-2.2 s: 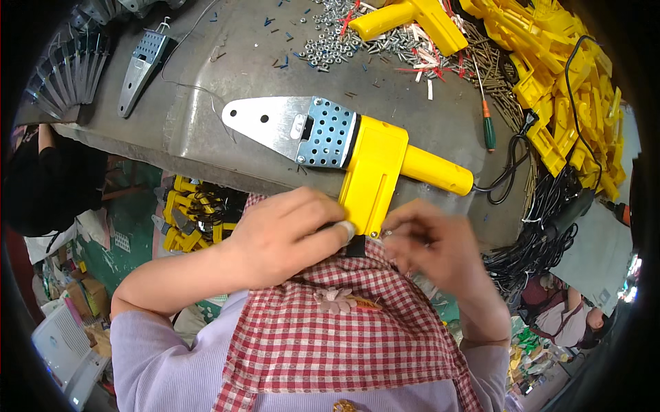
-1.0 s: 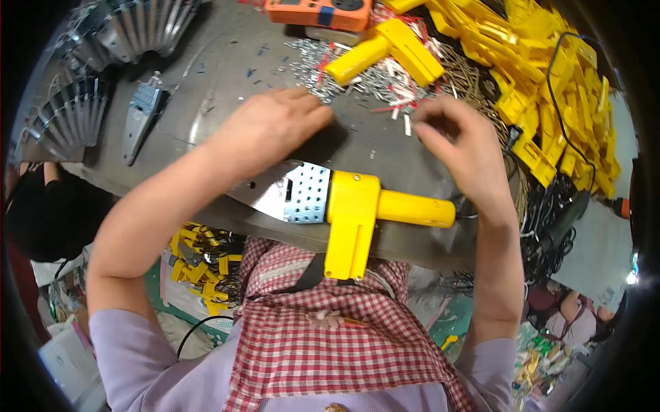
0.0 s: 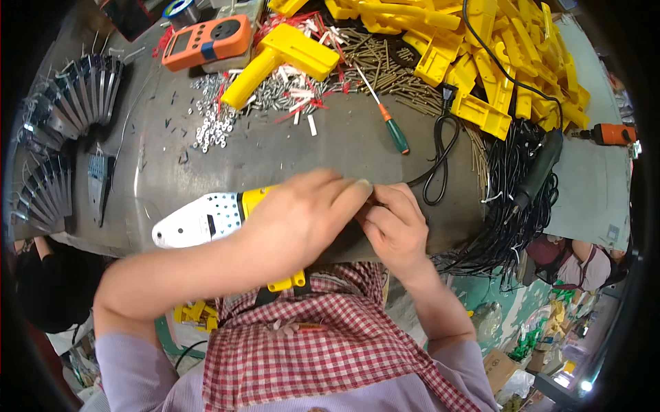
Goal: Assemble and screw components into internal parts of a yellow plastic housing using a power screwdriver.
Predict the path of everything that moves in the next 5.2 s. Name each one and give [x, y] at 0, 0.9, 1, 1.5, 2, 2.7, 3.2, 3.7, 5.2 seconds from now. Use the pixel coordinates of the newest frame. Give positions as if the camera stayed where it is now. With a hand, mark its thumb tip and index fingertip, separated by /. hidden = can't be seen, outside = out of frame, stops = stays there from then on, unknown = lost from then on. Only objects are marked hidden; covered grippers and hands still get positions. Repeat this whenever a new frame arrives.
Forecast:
yellow pipe welding tool with metal plate and cord: [266, 208] [262, 206] [262, 206] [261, 213] [269, 210] [263, 204] [253, 202] [247, 195] [283, 198]
dark green power screwdriver: [539, 170] [539, 170] [539, 170] [539, 170] [539, 170] [539, 170] [539, 170] [531, 154] [475, 186]
long brass screw: hidden [377, 140] [329, 135] hidden hidden hidden hidden hidden hidden
left hand: [337, 220]/[361, 188] [362, 155]/[363, 117] [325, 123]/[325, 91] [293, 188]/[313, 173] [286, 192]/[305, 177] [322, 219]/[339, 181] [266, 208]/[253, 158] [313, 215]/[335, 176] [357, 223]/[350, 197]
right hand: [361, 215]/[361, 204] [377, 173]/[383, 155] [358, 222]/[366, 210] [309, 243]/[310, 229] [298, 259]/[294, 240] [491, 157]/[510, 135] [312, 219]/[322, 175] [522, 167]/[540, 161] [421, 234]/[435, 94]

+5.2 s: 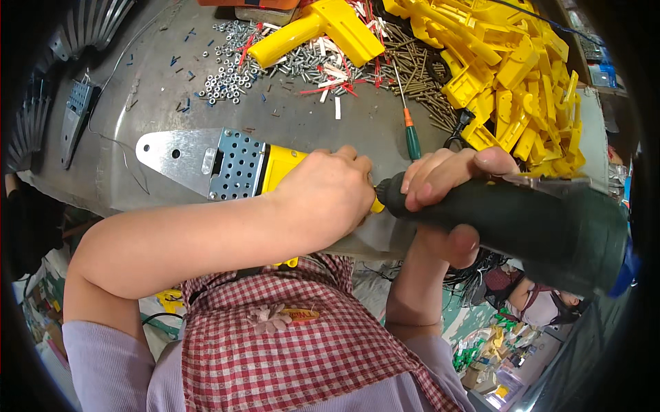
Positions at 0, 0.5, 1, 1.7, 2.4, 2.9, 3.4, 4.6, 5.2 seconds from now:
yellow pipe welding tool with metal plate and cord: [289, 175] [286, 165] [319, 142] [313, 151] [330, 150] [311, 151] [325, 151] [317, 206] [316, 205]
dark green power screwdriver: [510, 221] [501, 241] [490, 322] [502, 332] [450, 355] [424, 344] [351, 361] [428, 230] [399, 120]
left hand: [353, 216]/[352, 189] [332, 208]/[349, 181] [364, 167]/[379, 142] [306, 225]/[334, 217] [314, 210]/[358, 211] [286, 172]/[334, 138] [291, 187]/[342, 139] [288, 227]/[317, 214] [288, 228]/[321, 212]
right hand: [466, 251]/[493, 132] [461, 271]/[498, 151] [477, 380]/[557, 236] [479, 406]/[574, 230] [396, 348]/[460, 221] [384, 342]/[447, 202] [326, 372]/[378, 233] [324, 281]/[387, 118] [353, 248]/[380, 58]

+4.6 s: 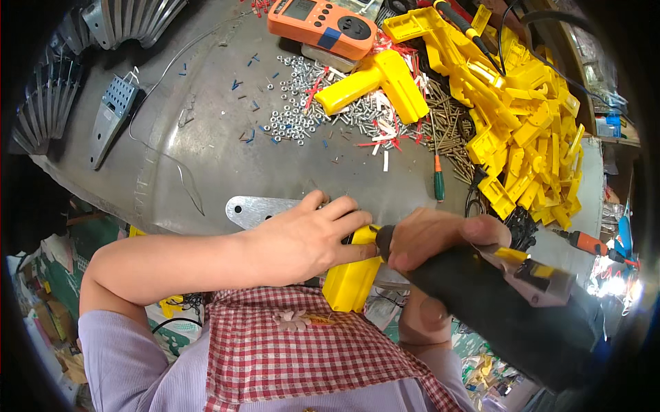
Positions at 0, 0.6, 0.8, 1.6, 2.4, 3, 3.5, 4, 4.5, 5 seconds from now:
yellow pipe welding tool with metal plate and cord: [358, 245] [357, 244] [355, 244] [350, 241] [346, 238] [343, 239] [345, 235] [355, 234] stops
dark green power screwdriver: [495, 299] [499, 255] [499, 285] [455, 255] [453, 249] [452, 253] [456, 251] [464, 248] [456, 273] [451, 271]
left hand: [334, 262]/[361, 254] [334, 263]/[364, 252] [333, 257]/[371, 246] [322, 264]/[345, 203] [258, 146]/[271, 135] [298, 225]/[303, 212] [306, 222]/[312, 210] [314, 223]/[328, 213] [309, 248]/[330, 193] [299, 153]/[300, 126]
right hand: [402, 316]/[469, 224] [429, 296]/[465, 169] [453, 313]/[496, 180] [496, 260]/[488, 234] [493, 251]/[484, 224] [490, 256]/[481, 229] [493, 257]/[487, 229] [497, 253]/[493, 228] [494, 279]/[491, 248] [485, 282]/[486, 249]

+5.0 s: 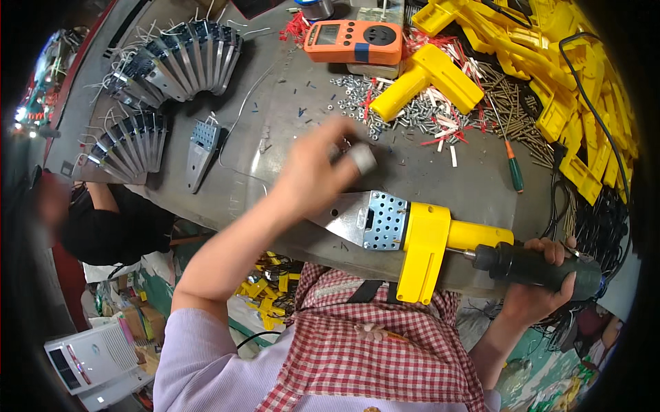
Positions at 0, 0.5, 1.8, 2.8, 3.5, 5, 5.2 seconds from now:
yellow pipe welding tool with metal plate and cord: [423, 228] [423, 228] [414, 223] [409, 216] [278, 147] [239, 127] [239, 127]
left hand: [363, 160]/[359, 136] [319, 125]/[330, 116] [376, 244]/[374, 236] [356, 234]/[356, 220] [235, 163]/[228, 151] [300, 222]/[292, 201] [299, 222]/[292, 203]
right hand: [571, 278]/[572, 237] [572, 277]/[572, 235] [571, 271]/[566, 237] [609, 206]/[615, 193] [445, 154]/[451, 146] unknown

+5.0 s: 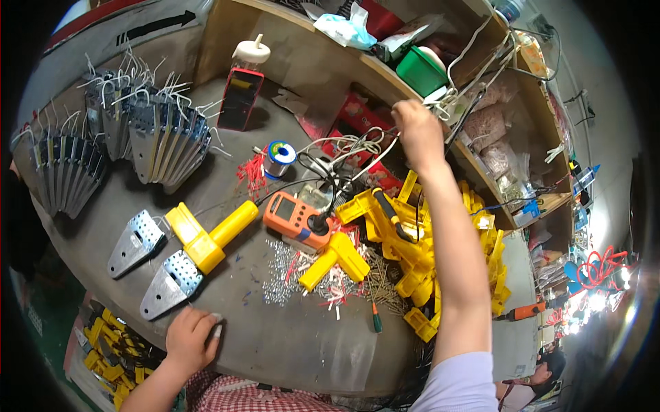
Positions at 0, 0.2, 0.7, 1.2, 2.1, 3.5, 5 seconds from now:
green sticker sheet: hidden hidden [435, 98] [288, 328] [243, 339] [218, 330] [216, 340]
left hand: [217, 336]/[217, 320] [217, 337]/[217, 321] [222, 333]/[223, 318] [267, 330]/[263, 311] [250, 308]/[249, 295] [234, 239]/[247, 198] [183, 353]/[199, 354]
right hand: [400, 114]/[400, 115] [436, 103]/[437, 105] [450, 105]/[450, 98] [285, 293]/[287, 276] [266, 301]/[267, 294] [318, 205]/[322, 203] [235, 363]/[211, 342]

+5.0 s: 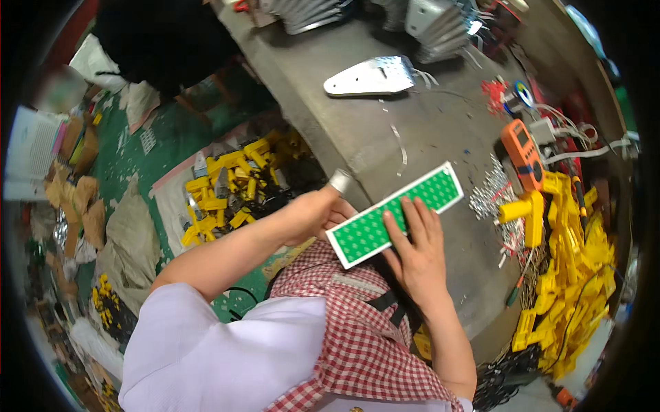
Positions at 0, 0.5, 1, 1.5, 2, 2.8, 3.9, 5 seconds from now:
green sticker sheet: [395, 215] [385, 284] [385, 223] [361, 221] [361, 221] [361, 221] [361, 221] hidden
metal heating plate with perforated base: [371, 77] [371, 77] [371, 77] [356, 65] [445, 237] [455, 253] [467, 274] [467, 274]
yellow plastic housing half: [528, 211] [528, 211] [528, 211] [528, 211] [528, 211] [528, 211] [456, 255] [500, 231]
black plastic spacer: hidden hidden hidden hidden [515, 278] [484, 289] [469, 306] [469, 306]
grey workbench mat: [412, 154] [422, 203] [447, 195] [444, 239] stops
left hand: [347, 209]/[359, 221] [324, 283]/[356, 281] [374, 213]/[380, 199] [355, 79]/[352, 54] [417, 264]/[458, 247] [454, 276]/[479, 264] [469, 211]/[486, 202] [512, 228]/[512, 203]
right hand: [387, 250]/[388, 215] [452, 285]/[464, 271] [465, 285]/[474, 281] [527, 257]/[526, 255] [492, 297]/[500, 289] [456, 296]/[499, 273] [503, 327]/[507, 329] [517, 279]/[528, 262]

